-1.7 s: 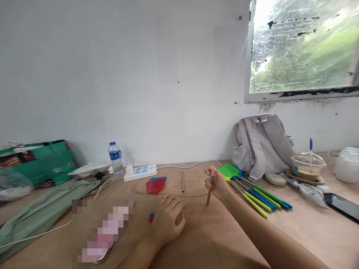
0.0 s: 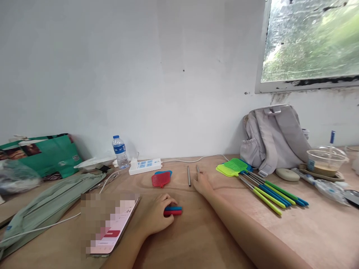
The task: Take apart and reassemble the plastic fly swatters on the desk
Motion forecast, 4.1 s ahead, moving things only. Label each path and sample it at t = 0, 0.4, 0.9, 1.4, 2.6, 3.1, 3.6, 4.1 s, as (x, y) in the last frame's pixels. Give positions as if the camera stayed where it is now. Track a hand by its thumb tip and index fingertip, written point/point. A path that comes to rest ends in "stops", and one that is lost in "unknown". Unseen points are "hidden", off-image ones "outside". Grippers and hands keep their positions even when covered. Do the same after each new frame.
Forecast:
metal rod: (198, 173) (189, 174) (184, 175) (187, 176) (189, 175) stops
yellow handle grip: (267, 202) (267, 202) (267, 202) (267, 202) (267, 202) (267, 202) (267, 202) (255, 191)
right hand: (194, 180)/(192, 175) (190, 188)/(186, 176) (189, 190)/(180, 179) (186, 189)/(183, 185) (188, 185)/(186, 186) (189, 186)/(186, 183) (198, 196)/(193, 186) (252, 192)/(244, 186)

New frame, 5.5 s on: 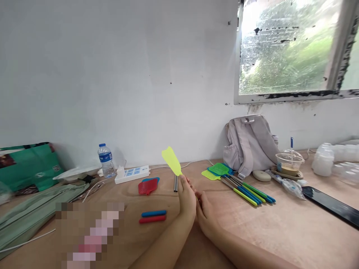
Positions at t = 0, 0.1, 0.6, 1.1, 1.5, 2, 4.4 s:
yellow swatter head: (172, 160) (170, 159) (164, 154) (73, 147) (61, 153) (89, 149) hidden
yellow handle grip: hidden hidden (192, 207) (196, 207) (192, 202) (178, 209) (169, 220)
metal rod: (186, 187) (185, 186) (179, 183) (127, 171) (115, 172) (127, 173) (212, 251)
left hand: (182, 174)/(188, 183) (180, 174)/(185, 183) (175, 166)/(178, 175) (100, 153)/(108, 160) (84, 157)/(91, 163) (105, 155)/(109, 162) (209, 211)/(211, 220)
right hand: (196, 200)/(192, 199) (191, 199)/(188, 197) (184, 189)/(185, 195) (193, 192)/(193, 198) (194, 195)/(194, 190) (188, 212)/(187, 207) unknown

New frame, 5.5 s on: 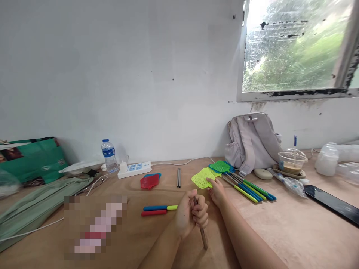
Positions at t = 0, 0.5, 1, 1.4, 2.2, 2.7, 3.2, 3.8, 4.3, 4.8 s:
yellow swatter head: (203, 179) (205, 178) (199, 180) (191, 182) (148, 171) (141, 181) (143, 180) (149, 181) stops
metal rod: (201, 226) (205, 226) (199, 227) (200, 226) (175, 184) (192, 178) (186, 178) (181, 178) stops
left hand: (197, 191)/(193, 210) (208, 197)/(202, 216) (192, 186)/(196, 203) (195, 188)/(191, 193) (150, 177)/(152, 175) (146, 182)/(139, 182) (147, 182)/(142, 177) (147, 184)/(143, 177) (147, 186)/(148, 182) (149, 187)/(152, 188)
right hand: (206, 179)/(210, 179) (207, 178)/(211, 179) (206, 183)/(207, 186) (196, 190)/(196, 190) (189, 198)/(184, 199) (193, 189)/(191, 182) (186, 187)/(185, 177) (185, 190)/(180, 181) (188, 191)/(181, 188) (187, 191)/(178, 190)

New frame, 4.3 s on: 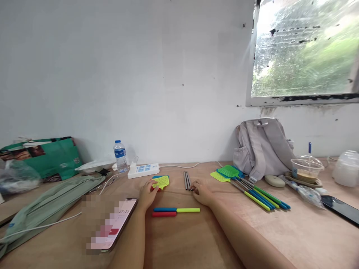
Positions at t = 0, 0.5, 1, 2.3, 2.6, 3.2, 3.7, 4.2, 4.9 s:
green swatter head: (228, 171) (228, 171) (228, 171) (228, 171) (228, 171) (228, 171) (228, 171) (227, 162) (181, 160)
metal rod: hidden hidden hidden hidden hidden hidden hidden (247, 176) (197, 185)
left hand: (157, 186)/(157, 183) (159, 187)/(161, 189) (165, 184)/(168, 185) (181, 192)/(188, 188) (180, 192)/(187, 187) (179, 192)/(187, 186) (179, 190)/(185, 184) (182, 174)/(185, 172) (191, 170)/(195, 180)
right hand: (196, 194)/(190, 190) (195, 194)/(187, 192) (195, 194)/(187, 189) (195, 194)/(185, 188) (195, 194)/(185, 188) (195, 193)/(187, 187) (236, 184)/(233, 182) (250, 180)/(251, 175) (203, 195)/(202, 201)

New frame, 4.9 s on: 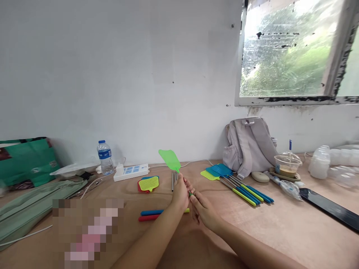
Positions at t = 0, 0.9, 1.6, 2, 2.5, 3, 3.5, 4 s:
yellow handle grip: (186, 211) (186, 211) (186, 211) (186, 211) (174, 206) stops
green swatter head: (170, 160) (119, 141) (124, 132) (148, 133) (157, 142) (185, 159) (204, 180) (200, 173)
green handle grip: hidden (185, 220) (178, 215) stops
metal rod: (186, 185) (139, 171) (135, 172) (133, 175) (145, 179) (168, 178) (167, 203) (186, 219)
left hand: (180, 171)/(184, 181) (130, 151)/(132, 156) (133, 150)/(135, 152) (145, 154)/(148, 155) (154, 161)/(157, 163) (174, 170)/(175, 176) (192, 189)/(191, 196) (194, 187)/(194, 194)
right hand: (191, 195)/(190, 202) (188, 213)/(189, 213) (188, 218)/(190, 216) (188, 220)/(186, 210) (183, 217)/(180, 207) (189, 198)/(190, 194) (200, 182)/(202, 186) (197, 175)/(199, 179)

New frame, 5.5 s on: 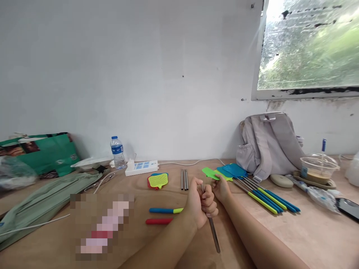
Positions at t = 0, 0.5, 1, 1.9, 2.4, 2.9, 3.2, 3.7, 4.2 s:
green swatter head: (211, 173) (205, 162) (178, 151) (152, 174) (159, 180) stops
metal rod: (211, 220) (193, 202) (193, 188) (194, 179) (190, 180) stops
left hand: (202, 181)/(201, 196) (191, 168)/(188, 179) (178, 155)/(175, 163) (156, 174)/(151, 175) (157, 173)/(153, 175) (162, 177)/(160, 172) (165, 172)/(164, 168) (163, 160)/(163, 163) (163, 161)/(162, 165)
right hand: (215, 173)/(217, 179) (208, 165)/(211, 169) (186, 180)/(191, 177) (200, 188)/(196, 182) (195, 192)/(192, 186) (193, 191)/(191, 188) (208, 190)/(203, 189) (263, 187)/(263, 187) (259, 187)/(262, 190)

